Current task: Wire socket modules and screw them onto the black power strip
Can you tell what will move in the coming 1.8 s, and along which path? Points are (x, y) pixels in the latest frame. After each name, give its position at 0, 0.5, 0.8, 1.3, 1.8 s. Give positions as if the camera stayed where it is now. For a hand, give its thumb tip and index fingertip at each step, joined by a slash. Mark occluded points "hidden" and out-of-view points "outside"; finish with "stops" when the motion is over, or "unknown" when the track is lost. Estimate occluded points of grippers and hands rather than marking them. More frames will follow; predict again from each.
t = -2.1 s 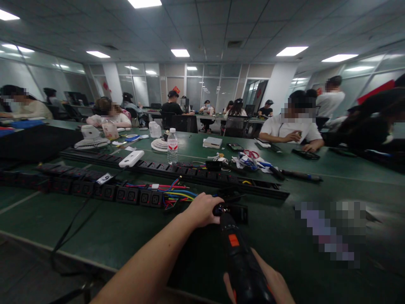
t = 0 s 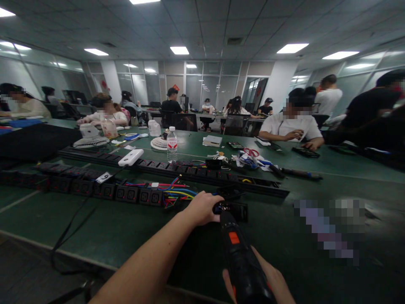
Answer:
right hand: (237, 276)/(234, 255) (236, 275)/(233, 253) (233, 276)/(230, 251) (238, 287)/(232, 261) (238, 288)/(231, 255)

